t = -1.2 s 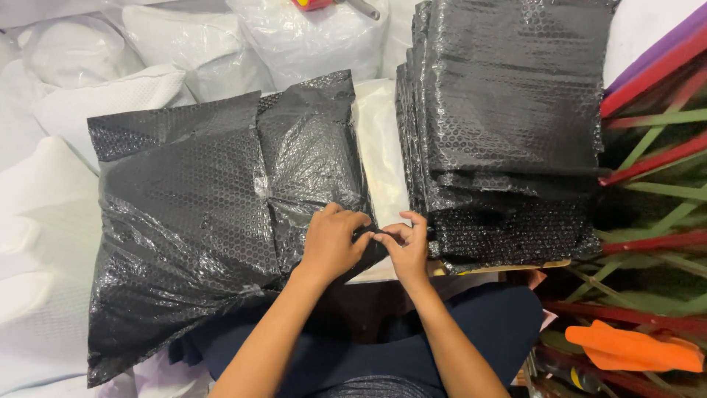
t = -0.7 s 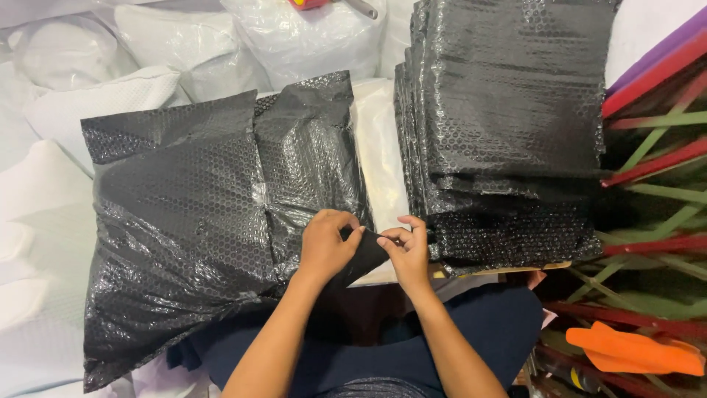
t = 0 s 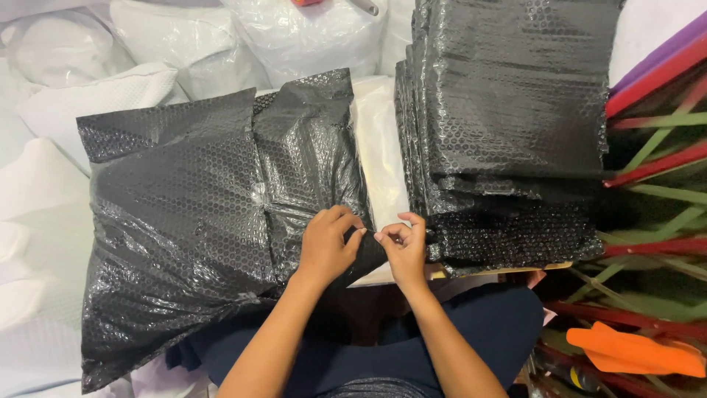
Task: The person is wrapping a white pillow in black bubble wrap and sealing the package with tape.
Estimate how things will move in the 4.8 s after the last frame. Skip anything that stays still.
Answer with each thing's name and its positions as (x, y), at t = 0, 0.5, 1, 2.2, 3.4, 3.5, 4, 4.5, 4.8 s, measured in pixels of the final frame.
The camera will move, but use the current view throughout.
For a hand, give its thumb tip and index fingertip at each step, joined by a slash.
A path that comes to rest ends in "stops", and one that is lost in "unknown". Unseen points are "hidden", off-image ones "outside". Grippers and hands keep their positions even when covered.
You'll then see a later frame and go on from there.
left hand: (359, 232)/(360, 229) (356, 230)/(356, 228) (356, 228)/(354, 228) (353, 227)/(352, 225) (352, 224)/(352, 224) (355, 223)/(353, 223) (359, 228)/(353, 227) (360, 225)/(345, 203) (359, 222)/(343, 197)
right hand: (377, 234)/(400, 216) (375, 234)/(398, 214) (377, 232)/(396, 214) (378, 229)/(381, 228) (368, 228)/(373, 226) stops

